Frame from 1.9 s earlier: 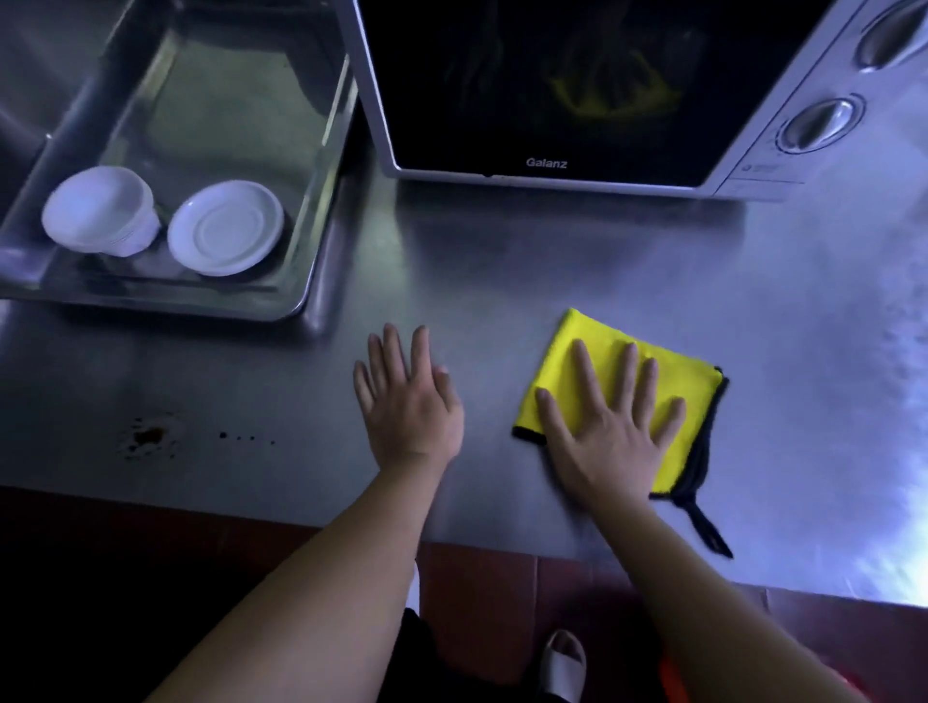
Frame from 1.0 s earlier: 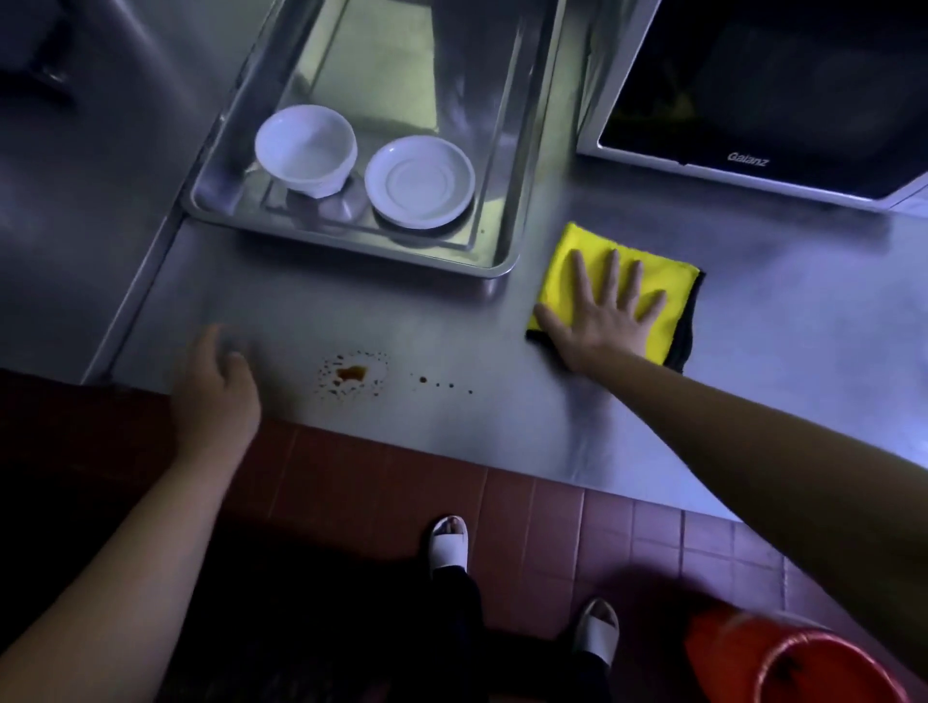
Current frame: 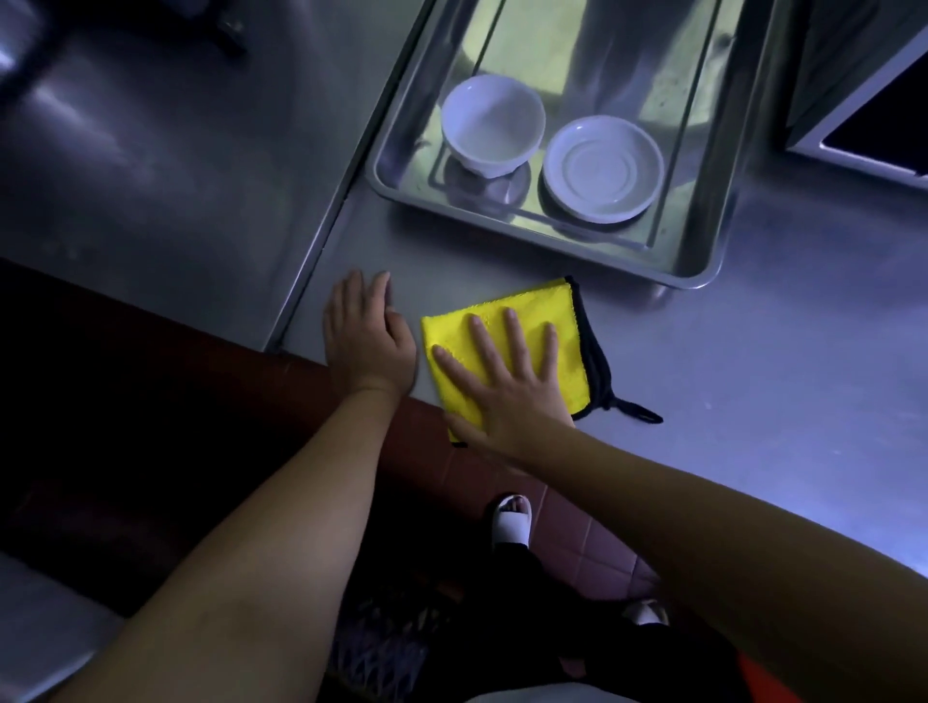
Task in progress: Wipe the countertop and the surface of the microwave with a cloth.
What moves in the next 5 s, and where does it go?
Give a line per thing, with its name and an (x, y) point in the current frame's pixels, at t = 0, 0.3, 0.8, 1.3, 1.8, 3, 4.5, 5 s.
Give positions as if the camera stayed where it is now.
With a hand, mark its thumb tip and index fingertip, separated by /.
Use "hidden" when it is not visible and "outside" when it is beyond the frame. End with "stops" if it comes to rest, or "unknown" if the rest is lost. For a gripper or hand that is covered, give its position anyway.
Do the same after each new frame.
yellow cloth with black trim: (515, 359) (552, 388) (820, 518) outside outside outside outside outside
left hand: (390, 314)/(379, 278) (384, 318)/(379, 283) (446, 325)/(429, 280) (805, 456)/(791, 388) (916, 413)/(840, 330) (857, 436)/(840, 349) outside outside
right hand: (448, 414)/(444, 345) (495, 455)/(484, 383) (724, 545)/(759, 473) outside outside outside outside unknown

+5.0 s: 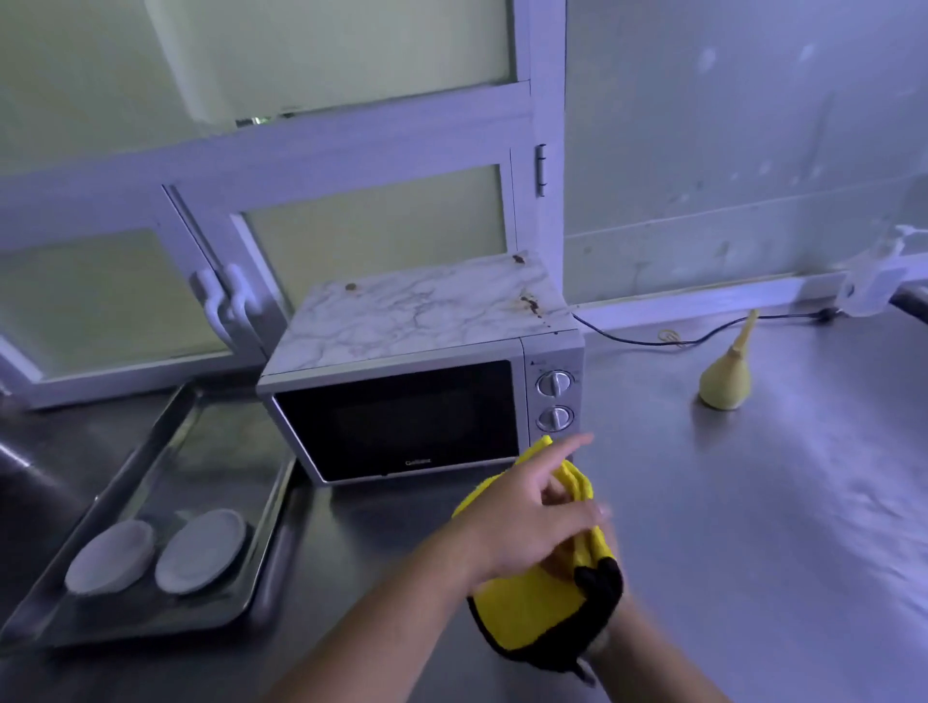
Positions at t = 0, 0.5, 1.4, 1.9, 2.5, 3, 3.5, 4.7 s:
yellow cloth with black trim: (539, 565) (644, 408) (585, 344) (590, 348) (583, 411) (604, 427) (547, 359) (551, 411)
microwave with marble-patterned top: (428, 370) (428, 370) (426, 368) (425, 370) (426, 385) (416, 405) (397, 406) (397, 406)
left hand: (604, 507)/(601, 437) (334, 391)/(323, 377) (284, 376)/(292, 389) (275, 390)/(279, 394) (269, 381)/(278, 380) (249, 415)/(260, 418) (361, 384)/(347, 361) (367, 374)/(365, 355)

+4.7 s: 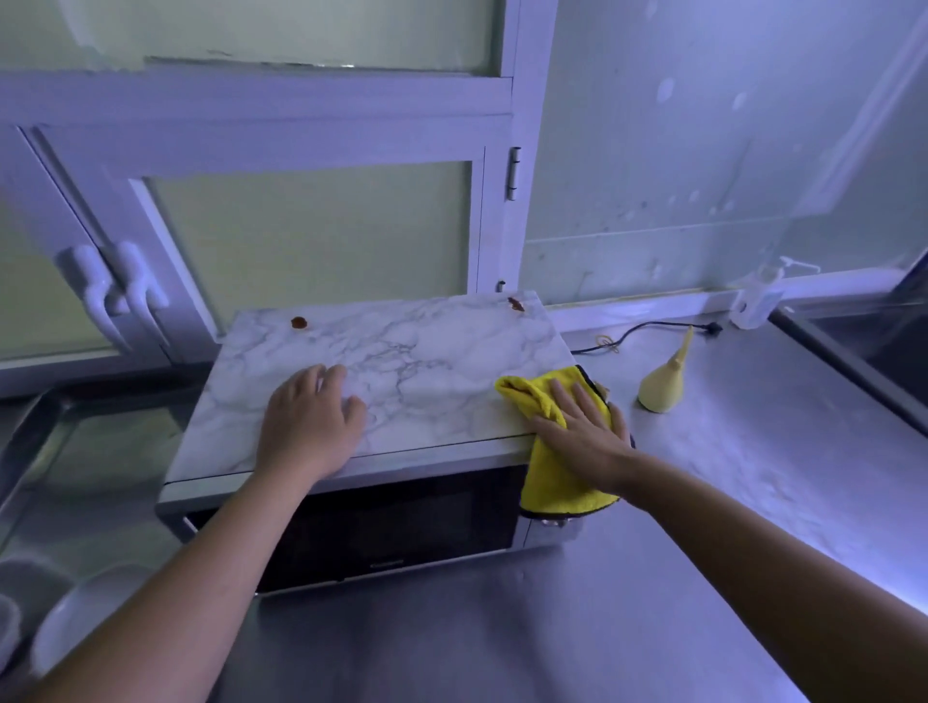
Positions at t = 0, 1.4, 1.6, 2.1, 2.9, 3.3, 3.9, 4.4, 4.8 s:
yellow cloth with black trim: (563, 439) (513, 403) (518, 423) (517, 318) (518, 439) (480, 362) (440, 318) (414, 406) (369, 405)
left hand: (348, 397)/(338, 372) (350, 396)/(339, 370) (349, 396)/(336, 369) (355, 397)/(342, 378) (352, 393)/(341, 366) (262, 408)/(253, 390) (247, 411)/(245, 383) (247, 406)/(227, 381) (251, 407)/(242, 377)
right hand: (531, 418)/(533, 382) (460, 401)/(471, 355) (475, 432)/(461, 379) (488, 318)/(488, 290) (483, 445)/(463, 393) (434, 368)/(426, 329) (398, 310)/(395, 287) (364, 405)/(368, 359) (320, 380)/(341, 351)

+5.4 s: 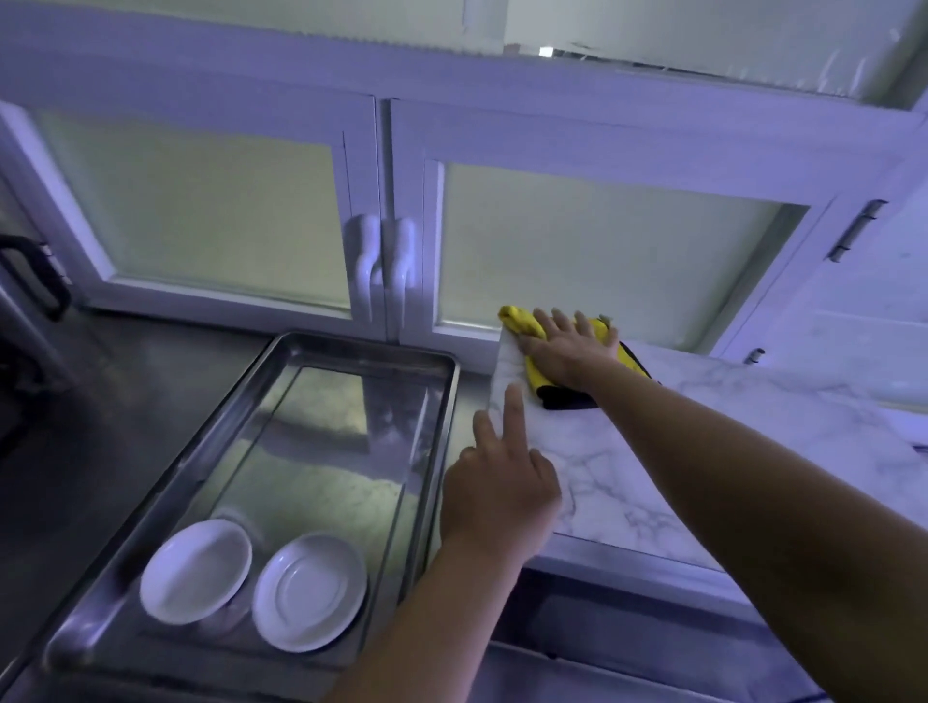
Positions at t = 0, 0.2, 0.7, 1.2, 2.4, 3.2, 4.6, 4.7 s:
yellow cloth with black trim: (573, 358) (583, 401) (628, 521) (539, 354) (861, 650) outside outside outside
left hand: (531, 444)/(509, 375) (515, 444)/(495, 379) (477, 437)/(483, 429) (435, 436)/(443, 403) (676, 550)/(676, 509) (713, 535)/(687, 479) (607, 515)/(622, 469) (609, 515)/(621, 468)
right hand: (522, 330)/(537, 307) (527, 379)/(546, 344) (552, 494)/(558, 422) (493, 336)/(502, 306) (792, 639)/(769, 546) outside outside outside

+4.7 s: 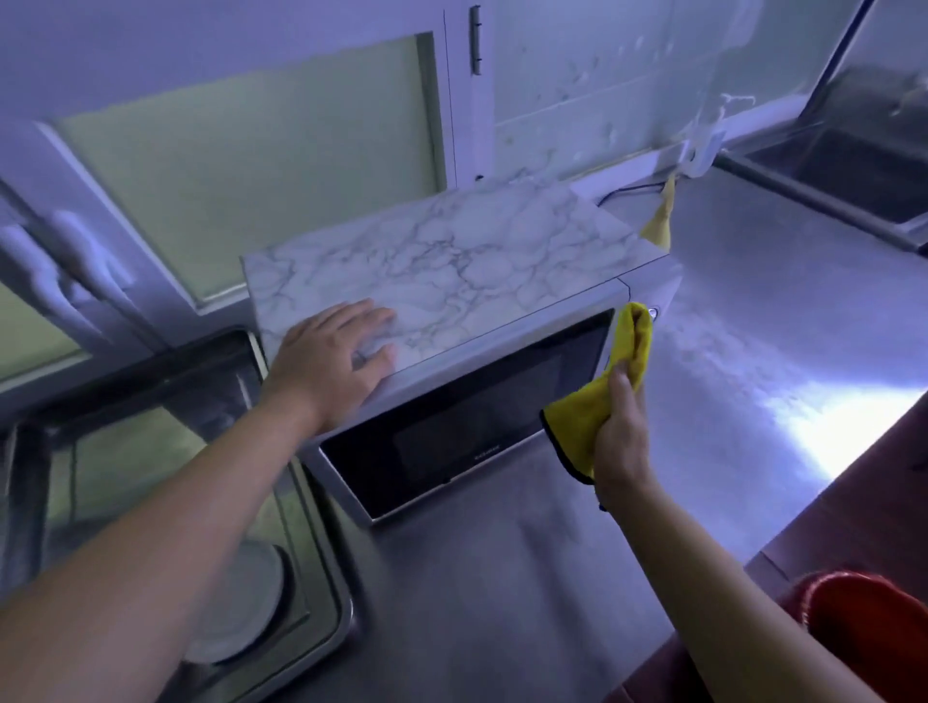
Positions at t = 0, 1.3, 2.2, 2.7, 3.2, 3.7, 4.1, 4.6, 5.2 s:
yellow cloth with black trim: (602, 399) (316, 470) (534, 485) (668, 495) (593, 338) (593, 358) (464, 461) (418, 613) (604, 419)
left hand: (390, 348)/(391, 313) (310, 331)/(340, 286) (313, 313)/(292, 299) (355, 357)/(333, 328) (371, 357)/(356, 334) stops
right hand: (616, 361)/(633, 325) (252, 506)/(320, 441) unknown

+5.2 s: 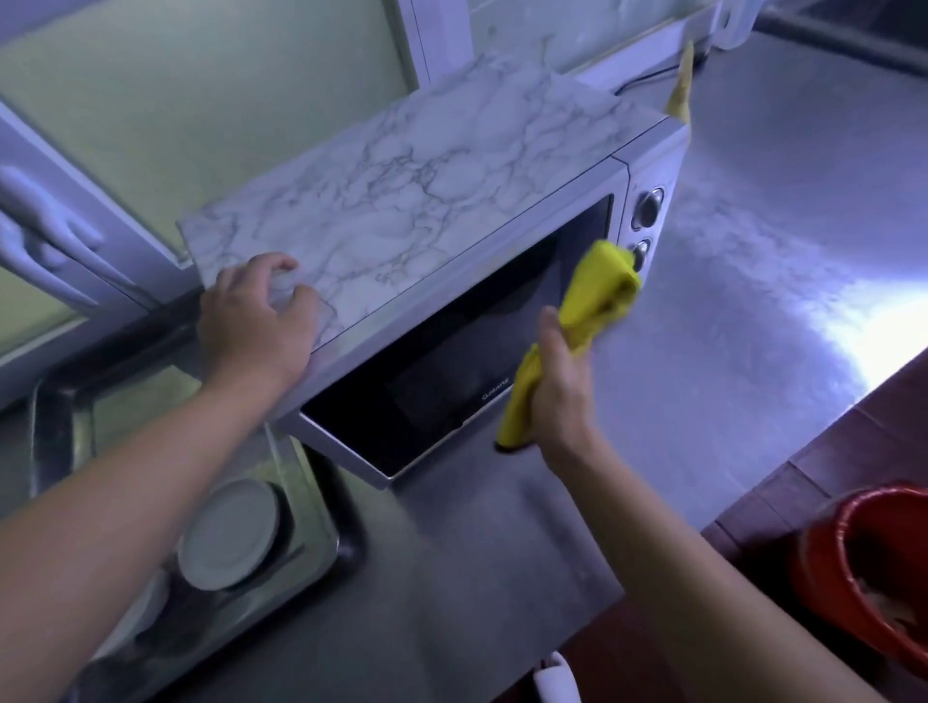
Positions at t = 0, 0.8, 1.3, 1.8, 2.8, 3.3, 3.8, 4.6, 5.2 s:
yellow cloth with black trim: (573, 333) (574, 324) (392, 473) (355, 518) (593, 367) (587, 305) (582, 247) (519, 371) (338, 443)
right hand: (537, 303)/(552, 295) (567, 300)/(588, 310) (395, 436)/(424, 447) (358, 458)/(336, 477) (611, 314)/(628, 291) unknown

